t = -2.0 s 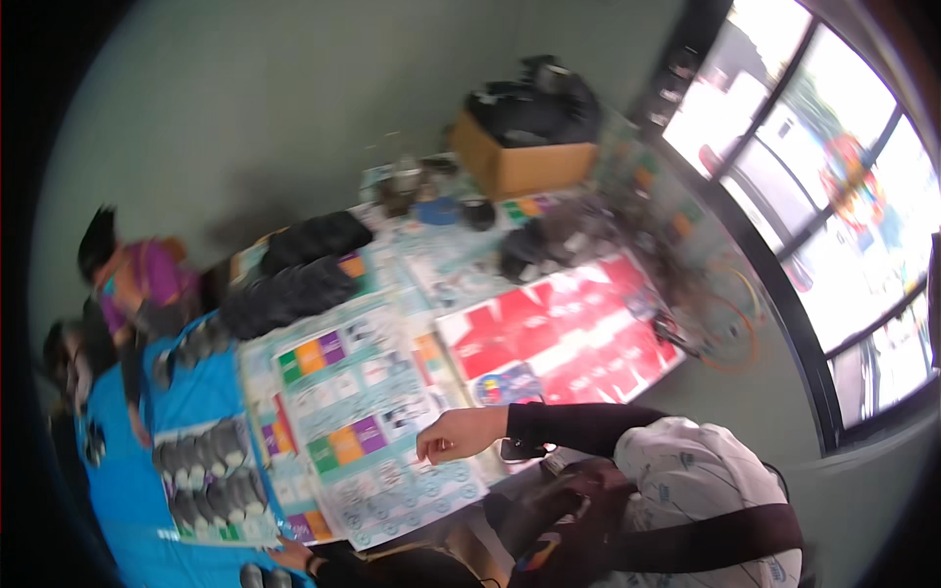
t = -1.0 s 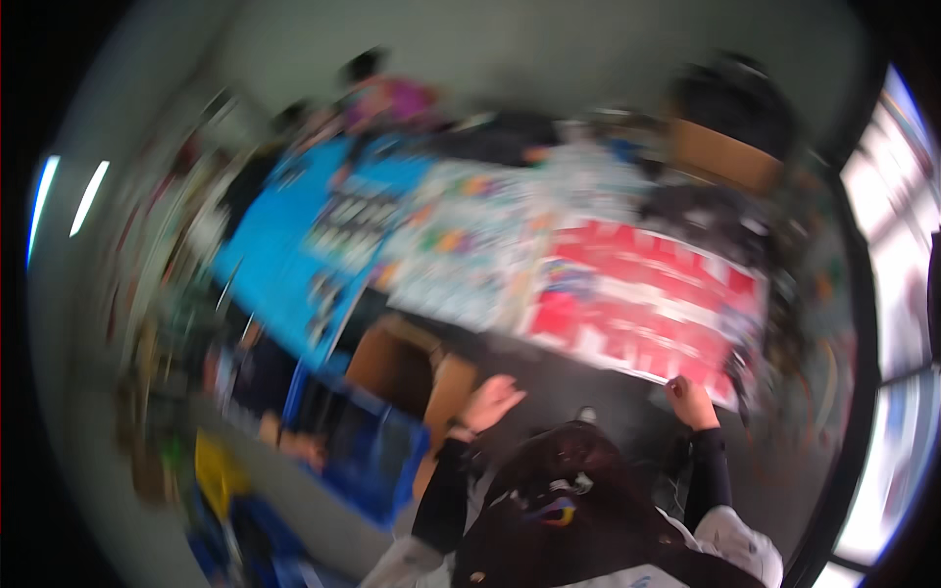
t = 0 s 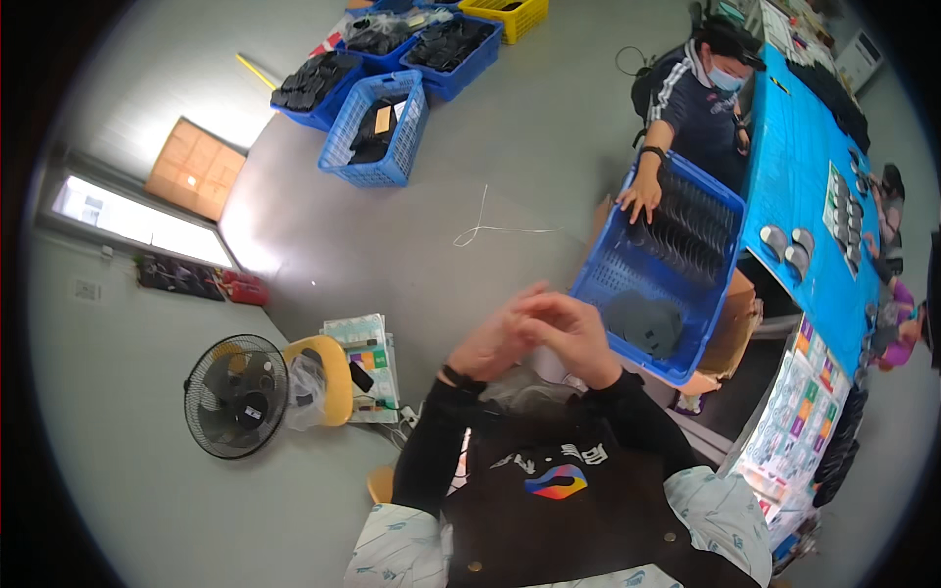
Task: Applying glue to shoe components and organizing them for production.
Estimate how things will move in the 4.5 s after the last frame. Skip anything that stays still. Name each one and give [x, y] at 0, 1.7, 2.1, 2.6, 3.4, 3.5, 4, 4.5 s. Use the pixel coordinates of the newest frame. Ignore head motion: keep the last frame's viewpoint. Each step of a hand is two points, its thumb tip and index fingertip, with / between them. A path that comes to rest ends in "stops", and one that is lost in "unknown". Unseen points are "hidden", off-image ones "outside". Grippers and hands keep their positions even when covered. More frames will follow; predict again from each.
stack of dark fabric pieces: [368, 151] [368, 151] [368, 159] [384, 163] [355, 153] [351, 139] [382, 116] [480, 173]
left hand: [510, 319]/[544, 294] [323, 159]/[329, 172] [365, 166]/[364, 181] [384, 166]/[373, 179] [354, 155]/[352, 159] [348, 144]/[347, 146] [379, 114]/[385, 110] [477, 168]/[480, 160]
right hand: [525, 324]/[519, 312] [389, 110]/[392, 110] [385, 172]/[390, 168] [389, 167]/[390, 164] [390, 169]/[394, 170] [397, 156]/[400, 158] [420, 163]/[424, 169] [436, 342]/[436, 345]

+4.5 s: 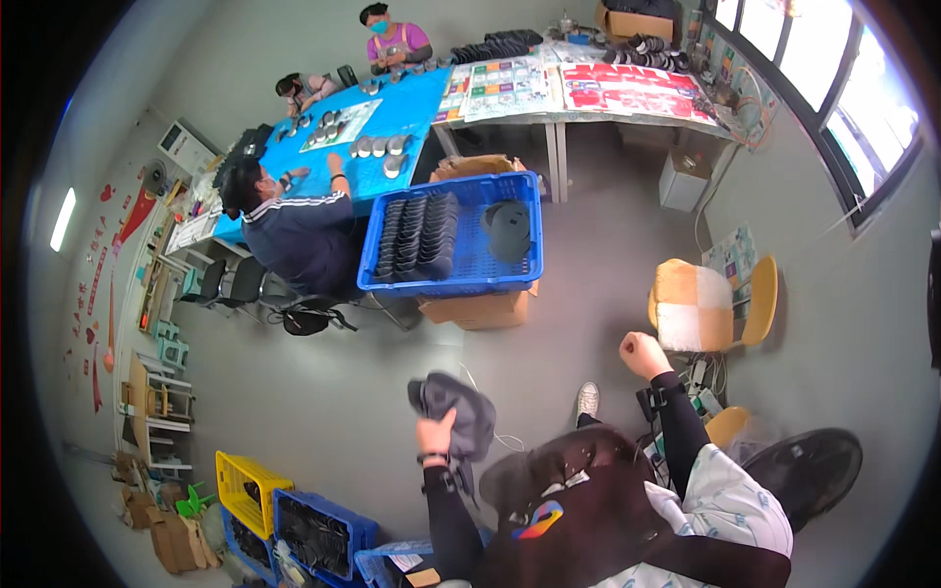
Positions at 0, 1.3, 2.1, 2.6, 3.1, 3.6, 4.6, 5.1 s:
stack of dark fabric pieces: [456, 412] [505, 244] [511, 253] [506, 240] [509, 236] [485, 171] [555, 77] [570, 73]
left hand: [454, 410]/[443, 417] [511, 257]/[506, 263] [505, 271]/[488, 298] [514, 257]/[491, 275] [514, 257]/[493, 274] [485, 177]/[479, 185] [554, 85]/[543, 89] [566, 86]/[557, 90]
right hand: [625, 349]/[627, 348] [598, 106]/[594, 104] [545, 67]/[540, 67] [456, 30]/[463, 10] [512, 66]/[515, 73] [511, 114]/[497, 119] [573, 3]/[553, 13] [570, 69]/[572, 70]

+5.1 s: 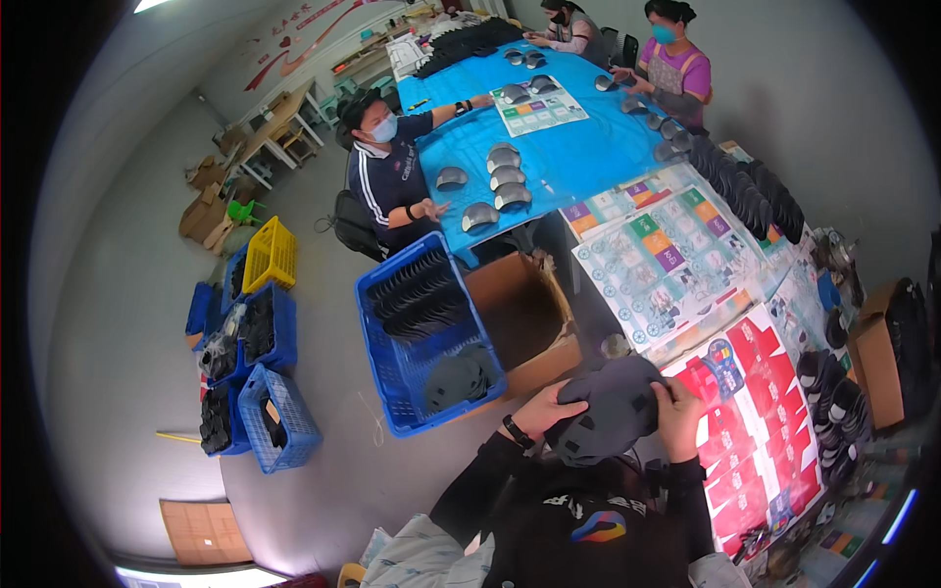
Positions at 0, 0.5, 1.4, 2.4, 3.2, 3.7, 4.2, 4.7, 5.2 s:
stack of dark fabric pieces: [603, 412] [517, 420] [517, 449] [623, 430] [653, 436] [612, 418] [584, 423] [580, 421] [592, 426]
round dark fabric piece: hidden [691, 407] [688, 379] stops
left hand: [588, 407]/[595, 387] [509, 412]/[512, 399] [504, 444]/[504, 436] [608, 417]/[616, 403] [629, 411]/[634, 410] [595, 398]/[601, 396] [568, 408]/[573, 406] [564, 406]/[568, 402] [573, 409]/[578, 405]
right hand: [658, 385]/[665, 387] [710, 414]/[713, 410] [705, 382]/[708, 381] [652, 430]/[664, 420] [686, 427]/[692, 426] [728, 426]/[729, 426] [721, 424]/[720, 425] [714, 427]/[721, 420] [713, 430]/[724, 426]

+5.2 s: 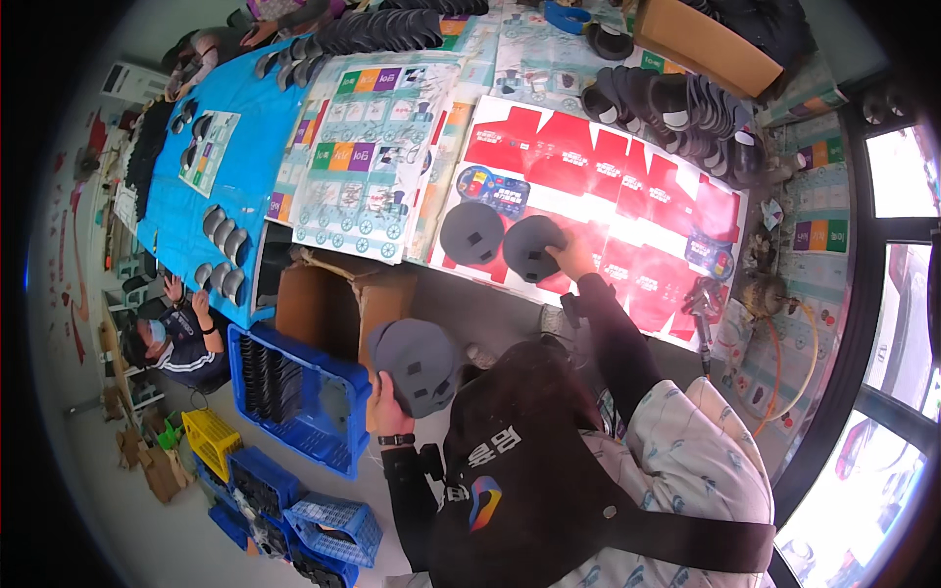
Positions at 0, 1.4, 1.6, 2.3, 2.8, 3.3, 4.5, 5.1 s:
stack of dark fabric pieces: [415, 366] [439, 352] [443, 350] [461, 356] [464, 353] [530, 355] [480, 357] [537, 314]
round dark fabric piece: hidden hidden hidden hidden hidden [537, 312] [645, 288] [659, 286]
left hand: [380, 375]/[388, 362] [421, 362]/[420, 343] [426, 359]/[423, 341] [442, 365]/[438, 348] [446, 363]/[442, 345] [512, 328]/[510, 316] [462, 355]/[460, 341] [515, 298]/[512, 288]
right hand: [548, 248]/[560, 232] [616, 252]/[617, 249] [610, 261]/[616, 252] [615, 261]/[618, 256] [610, 262]/[616, 253] [559, 319]/[564, 295] [666, 282]/[666, 278] [579, 311]/[577, 286]

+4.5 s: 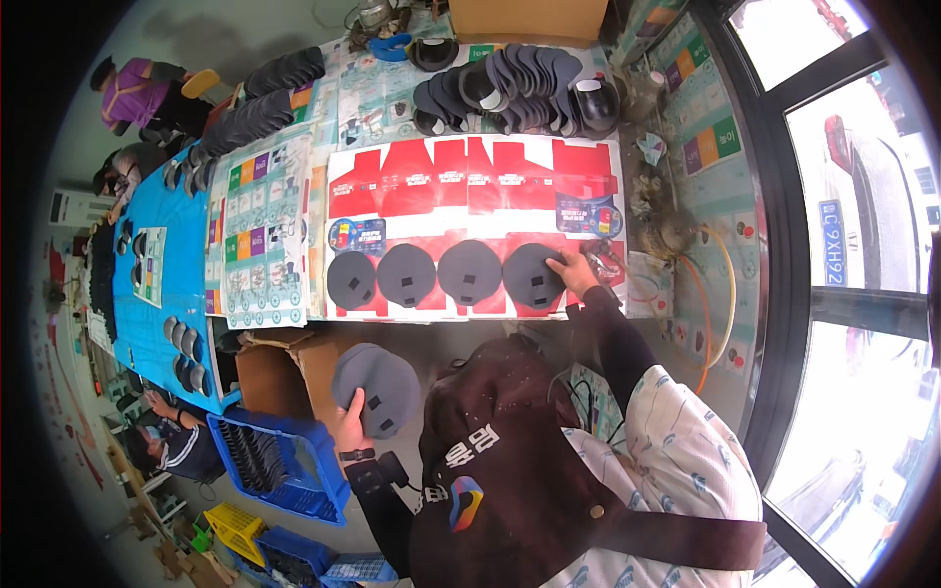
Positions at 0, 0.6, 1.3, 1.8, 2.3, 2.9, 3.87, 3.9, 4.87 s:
stack of dark fabric pieces: [376, 390] [395, 339] [319, 324] [303, 378] [303, 387] [298, 369] [362, 315] [360, 314] [371, 312]
round dark fabric piece: hidden hidden [319, 276] [335, 208] [350, 213] stops
round dark fabric piece: hidden hidden hidden hidden hidden [423, 207] [404, 209] stops
round dark fabric piece: hidden hidden hidden hidden hidden hidden [414, 263] [431, 248] [464, 210]
left hand: [357, 392]/[357, 380] [375, 330]/[378, 321] [308, 327]/[312, 315] [294, 390]/[294, 380] [296, 402]/[294, 394] [288, 382]/[288, 371] [350, 310]/[353, 299] [349, 312]/[353, 300] [354, 299]/[359, 291]
right hand: [548, 261]/[550, 257] [421, 325]/[418, 302] [349, 247]/[354, 246] [366, 196]/[366, 198] [379, 195]/[386, 193] [436, 190]/[436, 192] [427, 245]/[431, 242] [440, 238]/[443, 236] [546, 239]/[562, 226]

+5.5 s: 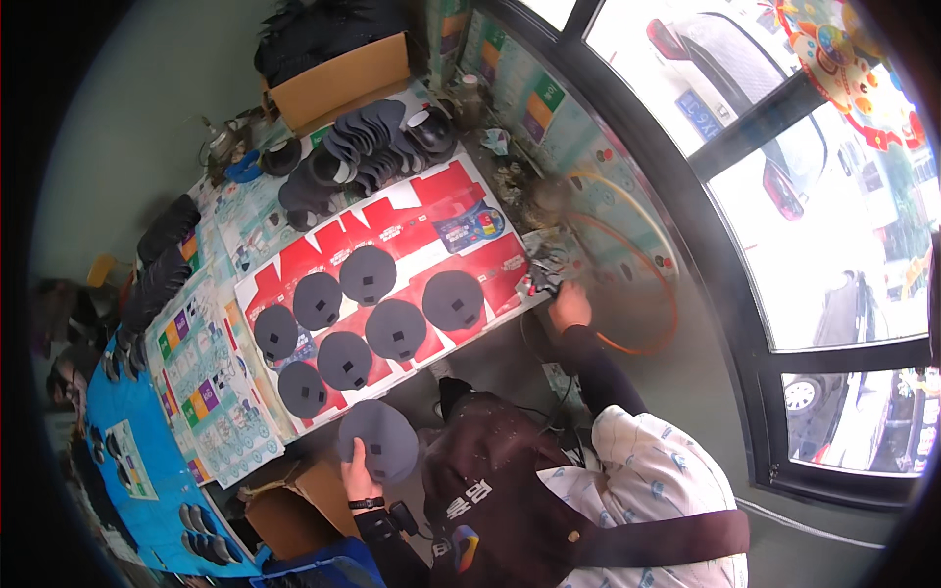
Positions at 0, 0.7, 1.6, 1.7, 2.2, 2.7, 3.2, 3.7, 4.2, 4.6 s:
stack of dark fabric pieces: [378, 440] [436, 337] [392, 361] [392, 357] [415, 325] [380, 373] [368, 398] [348, 504] [344, 573] [344, 573]
round dark fabric piece: hidden [438, 329] [430, 250] [431, 250] [430, 241] stops
round dark fabric piece: hidden hidden hidden hidden [445, 285] [493, 246] [488, 247] [497, 231] [490, 248] [490, 248]
left hand: [356, 438]/[360, 427] [423, 349]/[417, 336] [384, 390]/[380, 384] [384, 387]/[379, 380] [402, 340]/[401, 340] [367, 389]/[366, 386] [360, 415]/[359, 411] [354, 509]/[352, 507] [370, 571]/[373, 578] [331, 409]/[332, 398]
right hand: [559, 299]/[563, 288] [448, 306]/[450, 308] [437, 233]/[438, 234] [437, 233]/[441, 234] [450, 282]/[450, 275] [506, 243]/[506, 241] [500, 239]/[509, 232] [499, 235]/[498, 235] [500, 305]/[500, 302] [477, 320]/[470, 320]

